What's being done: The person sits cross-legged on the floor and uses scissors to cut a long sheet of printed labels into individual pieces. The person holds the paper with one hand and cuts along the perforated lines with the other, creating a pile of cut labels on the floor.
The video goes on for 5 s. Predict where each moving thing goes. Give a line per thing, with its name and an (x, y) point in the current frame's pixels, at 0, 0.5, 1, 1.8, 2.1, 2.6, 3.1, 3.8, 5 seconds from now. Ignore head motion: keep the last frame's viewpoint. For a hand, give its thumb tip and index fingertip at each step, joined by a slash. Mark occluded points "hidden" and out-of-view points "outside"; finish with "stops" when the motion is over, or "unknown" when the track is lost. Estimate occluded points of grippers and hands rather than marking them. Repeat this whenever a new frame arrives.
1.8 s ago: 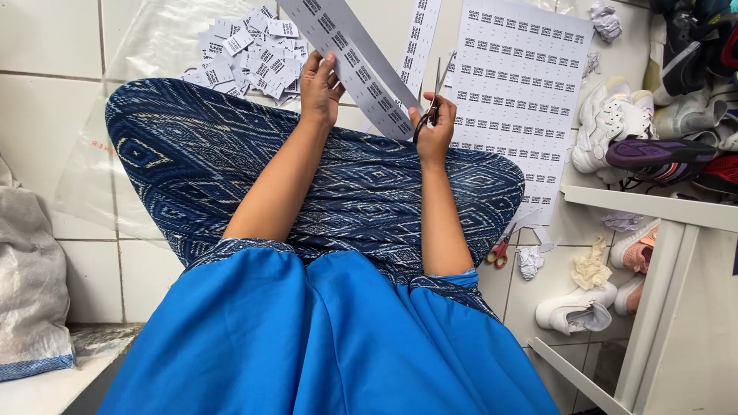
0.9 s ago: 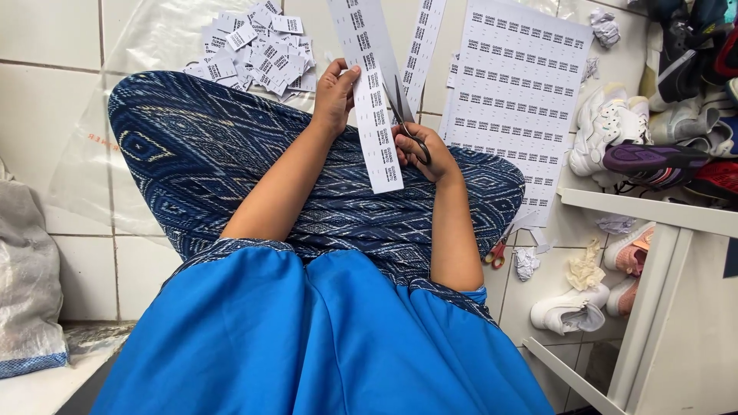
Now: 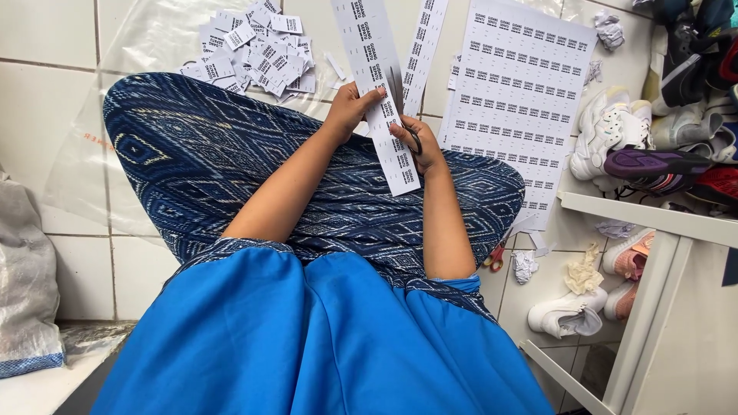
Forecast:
black-handled scissors: (402, 118) (401, 109) (406, 102) (398, 111) (397, 111) (396, 114) (398, 113) (397, 113) (391, 114)
long printed label strip: (381, 92) (380, 93) (388, 96) (383, 111) (381, 112) (380, 114) (383, 118) (383, 119) (380, 126)
left hand: (384, 90)/(381, 92) (385, 93)/(383, 94) (396, 103)/(392, 103) (380, 83)/(377, 86) (380, 85)/(376, 88) (377, 86)/(374, 89) (382, 92)/(379, 94) stops
right hand: (387, 124)/(385, 123) (389, 118)/(385, 114) (396, 111)/(392, 109) (391, 122)/(383, 117) (390, 119)/(382, 117) (386, 121)/(381, 124) (389, 119)/(382, 123) (385, 117)/(383, 124) (378, 121)/(379, 128)

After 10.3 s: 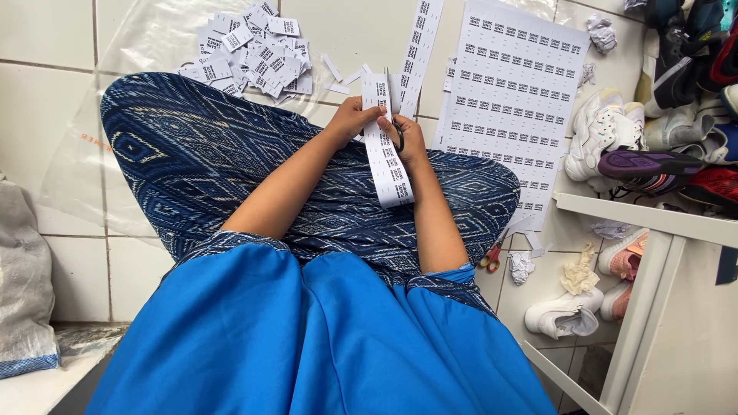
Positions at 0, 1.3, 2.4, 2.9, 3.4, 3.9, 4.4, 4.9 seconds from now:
black-handled scissors: (391, 115) (437, 103) (489, 110) (476, 105) (458, 106) (428, 112) (420, 112) (445, 107)
long printed label strip: (382, 143) (352, 92) (392, 74) (395, 78) (395, 74) (389, 62) (385, 52) (388, 61)
left hand: (384, 111)/(384, 113) (315, 50)/(317, 49) (331, 71)/(326, 64) (337, 86)/(335, 67) (337, 83)/(335, 62) (336, 77)/(328, 55) (334, 71)/(324, 50) (335, 80)/(329, 59)
right hand: (376, 115)/(380, 126) (432, 103)/(413, 105) (459, 113)/(481, 106) (451, 111)/(471, 102) (437, 120)/(452, 105) (398, 126)/(424, 116) (418, 131)/(419, 118) (433, 125)/(441, 113)

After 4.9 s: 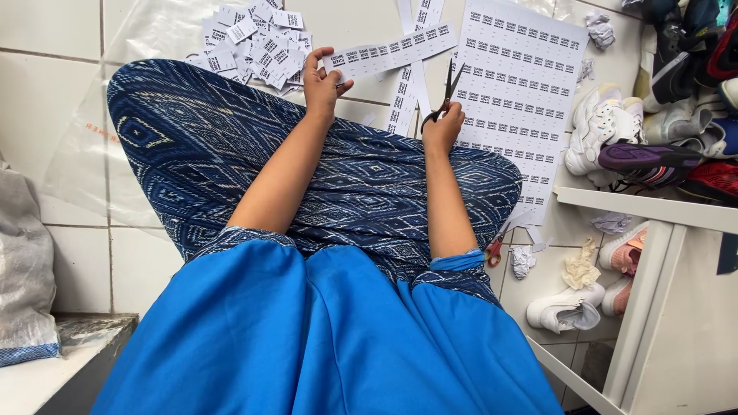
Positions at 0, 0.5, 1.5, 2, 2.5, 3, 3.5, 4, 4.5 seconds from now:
black-handled scissors: (446, 101) (446, 101) (444, 101) (433, 97) (433, 94) (435, 96) (424, 100) (388, 118) (383, 112)
left hand: (338, 73)/(332, 52) (340, 80)/(336, 59) (330, 63)/(339, 61) (333, 76)/(338, 57) (333, 77)/(338, 57) (334, 78)/(338, 58) (337, 78)/(339, 58) (347, 77)/(343, 55) (363, 80)/(357, 61)
right hand: (434, 120)/(443, 107) (430, 115)/(442, 104) (428, 112)/(438, 104) (413, 108)/(428, 102) (418, 109)/(434, 98) (426, 113)/(434, 99) (404, 116)/(422, 103) (370, 129)/(386, 130) (369, 123)/(376, 124)

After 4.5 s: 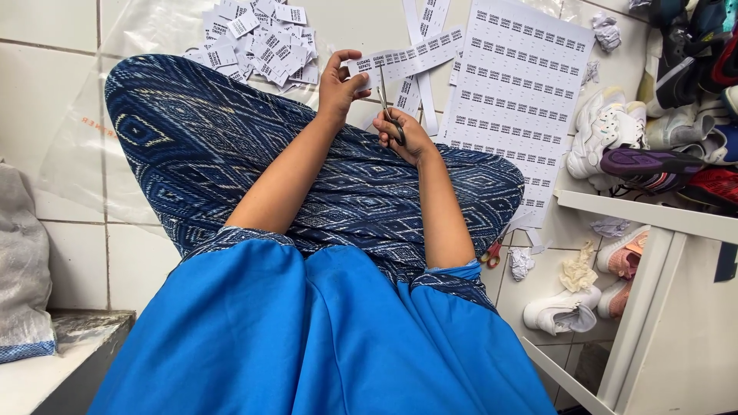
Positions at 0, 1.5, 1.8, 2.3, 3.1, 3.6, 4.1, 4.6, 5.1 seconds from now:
long printed label strip: (406, 60) (413, 75) (413, 76) (412, 76) (413, 77) (413, 77) (413, 77) (415, 81) (417, 83)
left hand: (367, 76)/(361, 57) (376, 89)/(369, 70) (377, 90)/(369, 71) (377, 89)/(370, 71) (376, 89)/(369, 71) (377, 91)/(371, 73) (377, 92)/(370, 74) (379, 95)/(373, 77) (382, 100)/(375, 82)

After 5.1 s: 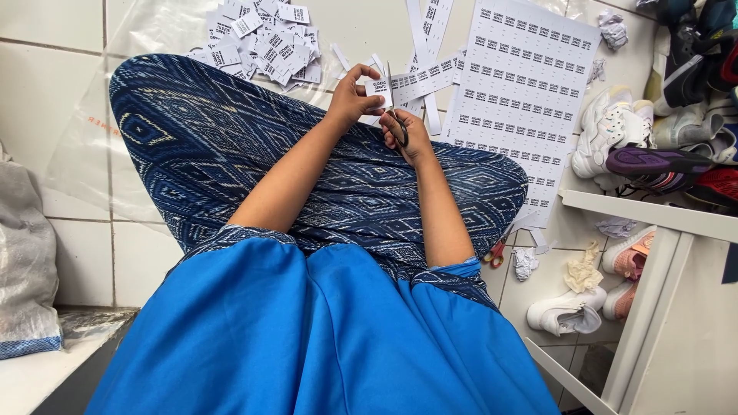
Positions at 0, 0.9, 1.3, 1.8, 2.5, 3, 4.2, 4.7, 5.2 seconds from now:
small printed label: hidden (372, 85) (299, 47) (297, 45) (361, 78) (369, 78) (375, 78) stops
left hand: (384, 99)/(377, 81) (373, 91)/(374, 73) (302, 56)/(290, 45) (293, 60)/(278, 40) (363, 76)/(358, 63) (368, 85)/(362, 63) (378, 87)/(365, 77) stops

